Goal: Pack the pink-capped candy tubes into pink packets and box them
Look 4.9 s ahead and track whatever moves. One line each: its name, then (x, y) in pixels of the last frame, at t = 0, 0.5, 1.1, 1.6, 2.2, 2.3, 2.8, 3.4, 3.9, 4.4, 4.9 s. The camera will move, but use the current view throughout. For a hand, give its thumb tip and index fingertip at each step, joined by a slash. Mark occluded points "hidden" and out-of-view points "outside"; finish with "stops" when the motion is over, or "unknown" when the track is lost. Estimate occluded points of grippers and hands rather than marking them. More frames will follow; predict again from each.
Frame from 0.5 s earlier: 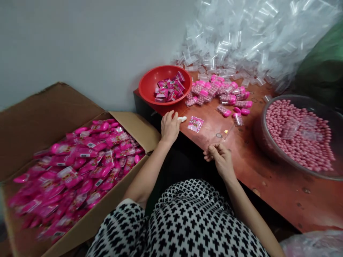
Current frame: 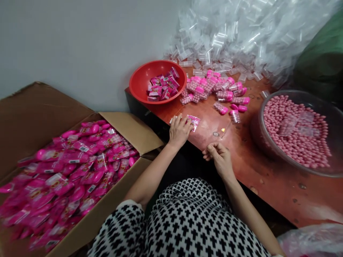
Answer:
pink printed packet: (193, 123) (207, 125) (203, 138) (201, 133) (214, 139) (217, 143) (212, 142) (211, 136) (206, 138) (213, 135) (221, 132)
pink-capped candy tube: (235, 116) (235, 116) (234, 114) (220, 144) (220, 149) (221, 151) (221, 151) (235, 153) (217, 154) (218, 151) (220, 151)
left hand: (193, 127)/(194, 122) (204, 134)/(205, 127) (206, 138)/(204, 141) (197, 127)/(199, 129) (218, 143)/(218, 142) (219, 144)/(220, 145) (217, 146)/(213, 149) (212, 135)/(213, 137) (204, 135)/(206, 138) (216, 139)/(214, 142) (226, 144)/(221, 147)
right hand: (209, 145)/(208, 149) (210, 129)/(214, 123) (230, 116)/(238, 113) (221, 143)/(218, 148) (230, 146)/(216, 146) (234, 145)/(215, 147) (231, 143)/(226, 146) (248, 150)/(233, 151) (218, 163)/(218, 155) (220, 157)/(219, 151) (223, 155)/(219, 152)

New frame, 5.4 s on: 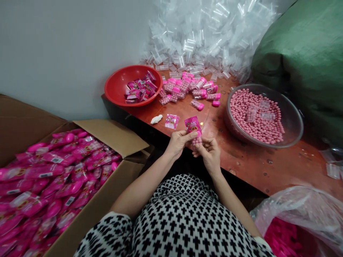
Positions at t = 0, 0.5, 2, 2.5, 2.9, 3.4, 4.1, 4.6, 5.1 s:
pink printed packet: (171, 121) (171, 121) (178, 120) (167, 125) (168, 128) (170, 128) (170, 128) (168, 129) (170, 127)
pink-capped candy tube: (197, 104) (197, 104) (197, 104) (197, 104) (197, 104) (197, 104) (197, 104) (202, 107) (210, 118)
left hand: (198, 133)/(198, 136) (193, 136)/(194, 137) (180, 129)/(177, 121) (163, 124)/(166, 126) (164, 125)/(164, 127) (168, 130)/(168, 132) (169, 127)/(168, 130) (168, 127)/(167, 130) (167, 123)/(168, 125)
right hand: (196, 143)/(201, 141) (196, 146)/(198, 140) (180, 121)/(184, 116) (165, 121)/(172, 115) (171, 119)/(174, 114) (173, 117)/(174, 115) (175, 120)/(175, 116) (189, 106)/(197, 105) (205, 119)/(206, 117)

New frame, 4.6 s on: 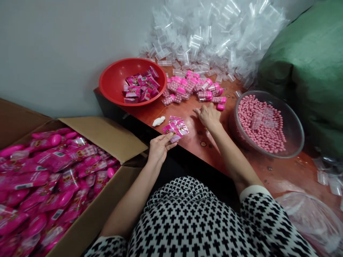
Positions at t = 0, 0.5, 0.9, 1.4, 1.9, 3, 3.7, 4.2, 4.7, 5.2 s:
pink printed packet: (171, 133) (174, 131) (185, 130) (190, 126) (192, 127) (186, 131) hidden hidden hidden hidden
pink-capped candy tube: (207, 111) (215, 124) (196, 144) (198, 141) (197, 143) (191, 146) hidden hidden hidden hidden
pink printed packet: hidden hidden hidden hidden hidden hidden (180, 130) (180, 125) (189, 129) (183, 134)
pink-capped candy tube: (220, 107) (220, 107) (220, 107) (220, 107) (220, 107) (220, 107) (220, 107) (220, 107) (220, 107) (211, 113)
left hand: (174, 133)/(172, 135) (172, 127)/(173, 130) (183, 128)/(183, 132) (195, 132)/(192, 133) (199, 134)/(196, 141) (191, 136)/(191, 141) (109, 153)/(124, 136) (184, 132)/(186, 128) (188, 129)/(187, 130) (184, 132)/(180, 136)
right hand: (195, 109)/(203, 109) (212, 125)/(212, 122) (196, 143)/(198, 135) (197, 143)/(203, 134) (197, 141)/(203, 135) (195, 150)/(198, 145) (196, 140)/(195, 143) (193, 131)/(193, 134) (190, 128)/(193, 122) (218, 104)/(223, 101)

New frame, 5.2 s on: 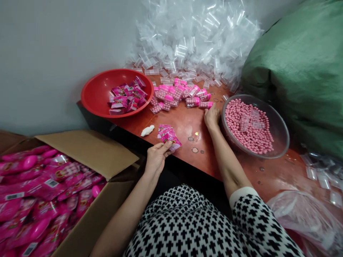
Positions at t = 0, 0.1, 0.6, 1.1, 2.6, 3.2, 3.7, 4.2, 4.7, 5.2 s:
pink printed packet: (173, 143) (170, 144) (167, 144) (173, 142) (179, 135) (133, 140) (38, 199) stops
pink-capped candy tube: (201, 121) (199, 122) (190, 129) (186, 149) (184, 149) (130, 139) (38, 199) stops
pink-capped candy tube: (206, 104) (202, 108) (193, 118) stops
left hand: (173, 142)/(170, 145) (171, 142)/(167, 147) (163, 143)/(164, 143) (168, 139)/(168, 141) (185, 144)/(184, 148) (137, 154)/(145, 151) (172, 140)/(172, 135) (171, 139)/(173, 136) (166, 138)/(167, 141) (163, 139)/(162, 142)
right hand: (207, 109)/(212, 106) (203, 114)/(207, 112) (195, 129)/(192, 124) (185, 156)/(186, 155) (185, 155)/(187, 149) (180, 152)/(182, 152) (184, 148)/(185, 151) (179, 134)/(180, 133) (172, 134)/(178, 127) (187, 125)/(187, 123)

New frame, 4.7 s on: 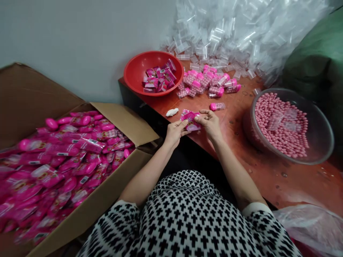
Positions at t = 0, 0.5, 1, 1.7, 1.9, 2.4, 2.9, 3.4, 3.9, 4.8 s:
pink printed packet: (192, 121) (184, 121) (185, 120) (196, 122) (197, 121) (200, 116) (203, 115) (204, 118) (201, 121) (204, 124)
pink-capped candy tube: (217, 106) (217, 106) (218, 110) (202, 133) (203, 133) (203, 133) (202, 133) (204, 134) (203, 134) (203, 130)
left hand: (189, 119)/(188, 124) (186, 119)/(183, 123) (183, 115)/(183, 118) (194, 117)/(194, 120) (199, 119)/(197, 120) (205, 123)/(201, 130) (207, 123)/(202, 129) (208, 126)/(206, 131) (208, 127)/(205, 134) (208, 133)/(204, 137)
right hand: (195, 116)/(201, 112) (209, 113)/(209, 111) (219, 112)/(219, 114) (205, 133)/(201, 136) (206, 133)/(202, 136) (206, 133)/(200, 135) (206, 133)/(199, 134) (208, 133)/(203, 134) (208, 133)/(208, 133) (202, 142)/(206, 137)

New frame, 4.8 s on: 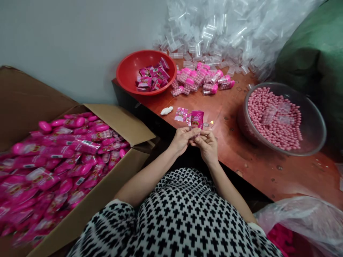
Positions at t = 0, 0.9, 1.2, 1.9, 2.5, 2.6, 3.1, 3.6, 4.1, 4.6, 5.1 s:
pink printed packet: (197, 121) (151, 126) hidden hidden hidden hidden hidden hidden hidden hidden hidden
pink-capped candy tube: (196, 127) (149, 125) hidden hidden hidden hidden hidden hidden hidden hidden hidden
pink printed packet: hidden (184, 119) (184, 119) (187, 115) (189, 119) (186, 122) (173, 117) (177, 120) (180, 121) (186, 117) (191, 114)
pink-capped candy tube: (210, 89) (210, 89) (210, 89) (210, 89) (210, 89) (210, 89) (208, 97) (211, 111) (196, 131) stops
pink-capped candy tube: hidden hidden hidden hidden hidden hidden (212, 93) (217, 103) stops
left hand: (202, 129)/(198, 133) (151, 130)/(157, 131) (155, 118)/(152, 111) (193, 124)/(195, 120) (192, 124)/(192, 128) (190, 124)/(190, 128) (179, 121)/(178, 126) (180, 121)/(179, 123) (180, 118)/(181, 121) (189, 118)/(189, 121) (197, 121)/(194, 127)
right hand: (196, 138)/(201, 134) (177, 138)/(184, 134) (194, 127)/(195, 131) (204, 126)/(205, 131) (192, 120)/(196, 115) (193, 114)/(195, 114) (205, 102)/(200, 104) (210, 110)/(215, 107) (196, 131)/(198, 131) stops

